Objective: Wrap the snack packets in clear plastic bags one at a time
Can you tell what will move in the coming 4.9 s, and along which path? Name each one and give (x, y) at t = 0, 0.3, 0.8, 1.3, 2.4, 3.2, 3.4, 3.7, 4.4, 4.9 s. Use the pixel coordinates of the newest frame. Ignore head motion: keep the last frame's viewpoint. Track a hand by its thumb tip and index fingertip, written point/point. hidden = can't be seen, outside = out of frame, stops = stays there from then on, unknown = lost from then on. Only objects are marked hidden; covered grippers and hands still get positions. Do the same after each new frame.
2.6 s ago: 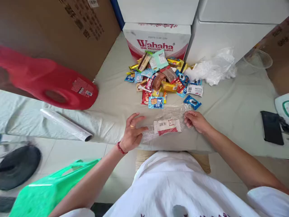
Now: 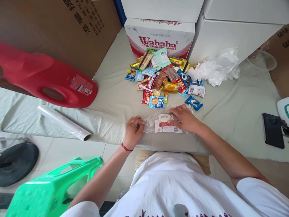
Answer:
white and red snack packets: (168, 124) (166, 126) (165, 125) (170, 126) hidden (162, 125) (162, 125) (162, 125) (161, 124) (166, 123)
clear plastic wrap: (164, 122) (164, 123) (166, 122) (172, 122) (186, 127) (158, 125) (160, 124) (158, 125) (160, 124) (170, 124)
left hand: (143, 122)/(143, 126) (142, 122)/(143, 126) (157, 142)/(162, 135) (162, 129)/(167, 123) (158, 128)/(161, 126) (142, 121)/(143, 121) (154, 124)/(150, 125) (139, 119)/(134, 125) (140, 116)/(142, 120) (158, 124)/(159, 129)
right hand: (169, 121)/(168, 112) (166, 125)/(164, 120) (164, 123)/(162, 122) (165, 113)/(158, 108) (160, 124)/(159, 122) (163, 121)/(159, 117) (162, 121)/(159, 117) (161, 124)/(158, 118) (157, 134)/(153, 127) (158, 142)/(155, 131)

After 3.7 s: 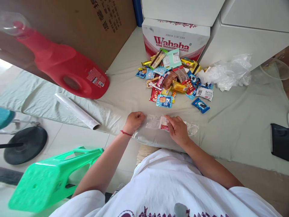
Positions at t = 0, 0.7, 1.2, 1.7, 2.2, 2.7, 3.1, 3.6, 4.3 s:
white and red snack packets: (167, 124) (167, 123) (171, 122) (172, 126) (181, 122) (249, 104) (283, 63) (267, 72) (267, 72)
clear plastic wrap: (163, 123) (165, 123) (175, 123) (173, 126) (181, 122) (249, 104) (283, 63) (267, 72) (267, 72)
left hand: (146, 115)/(141, 120) (148, 112)/(149, 116) (164, 121)/(164, 127) (169, 124)/(161, 120) (185, 136)/(189, 133) (150, 128)/(151, 126) (149, 128)/(151, 128) (148, 130)/(150, 128) (167, 116)/(166, 121)
right hand: (167, 122)/(164, 116) (162, 132)/(158, 124) (162, 140)/(160, 129) (186, 128)/(186, 126) (192, 125)/(184, 126) (257, 107)/(260, 105) (288, 66)/(286, 65) outside/(287, 56) unknown

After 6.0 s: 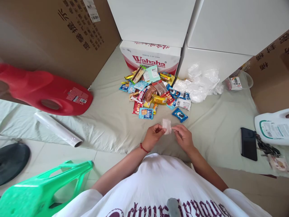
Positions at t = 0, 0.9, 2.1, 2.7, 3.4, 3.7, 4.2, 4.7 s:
clear plastic wrap: (167, 126) (170, 124) (168, 125) (166, 126) (163, 129) (162, 128) (172, 128) (168, 132)
left hand: (168, 129)/(163, 133) (155, 123)/(153, 131) (162, 126)/(159, 124) (159, 122)/(154, 131) (138, 120)/(142, 130) (150, 131)/(144, 126) (161, 123)/(160, 126) (158, 124)/(155, 127)
right hand: (175, 130)/(171, 129) (182, 127)/(182, 129) (177, 124)/(178, 124) (160, 138)/(166, 122) (187, 122)/(188, 124) (185, 123)/(184, 126) (192, 116)/(191, 118) (176, 118)/(177, 119)

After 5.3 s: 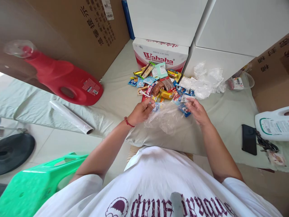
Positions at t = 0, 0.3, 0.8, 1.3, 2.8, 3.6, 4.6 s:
clear plastic wrap: (167, 116) (162, 117) (167, 125) (164, 125) (162, 118) (159, 122) (166, 125)
left hand: (157, 106)/(154, 108) (150, 105)/(149, 108) (153, 112)/(152, 113) (143, 119)/(143, 121) (158, 116)/(157, 118) (142, 117)/(143, 120) (148, 119)/(149, 120)
right hand: (187, 106)/(184, 104) (174, 113)/(174, 115) (189, 111)/(190, 112) (171, 142)/(166, 138) (159, 102)/(159, 107) (176, 131)/(174, 122) (173, 117)/(174, 115)

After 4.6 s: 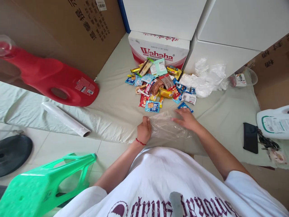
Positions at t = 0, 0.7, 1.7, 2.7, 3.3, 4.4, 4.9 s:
brown snack packet with red ends: (167, 81) (167, 81) (172, 89) (161, 121) (160, 125) (160, 125) (157, 125)
golden yellow snack packet: (166, 93) (166, 93) (167, 96) (170, 102) stops
red snack packet with yellow lettering: (175, 92) (175, 92) (178, 97) (180, 102) stops
left hand: (148, 120)/(149, 120) (153, 129)/(159, 128) (151, 119)/(149, 110) (153, 138)/(149, 114) (146, 139)/(143, 115) (146, 139)/(144, 115) (139, 139)/(137, 117)
right hand: (174, 118)/(175, 115) (158, 102)/(161, 104) (174, 106)/(171, 107) (162, 124)/(160, 118) (172, 97)/(173, 101) (161, 123)/(162, 117) (162, 128)/(158, 127)

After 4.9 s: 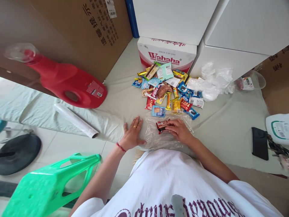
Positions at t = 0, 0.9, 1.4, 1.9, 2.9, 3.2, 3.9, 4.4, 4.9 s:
clear plastic wrap: (165, 131) (167, 131) (167, 128) (170, 125) (172, 125) (169, 126) (165, 124) (162, 126) (162, 126)
brown snack packet with red ends: (163, 128) (165, 128) (164, 127) (166, 127) (169, 128) (169, 128) (165, 127) (163, 126) (162, 126)
dark chocolate snack packet: (163, 124) (166, 127) (166, 126) (167, 126) (169, 125) (169, 125) (165, 125) (163, 125) (163, 125)
left hand: (145, 141)/(143, 120) (152, 152)/(156, 146) (152, 136)/(154, 136) (153, 120)/(152, 124) (163, 126)/(167, 125) (165, 128)/(168, 126) (162, 127)/(163, 130) (150, 125)/(149, 120) (150, 126)/(147, 123)

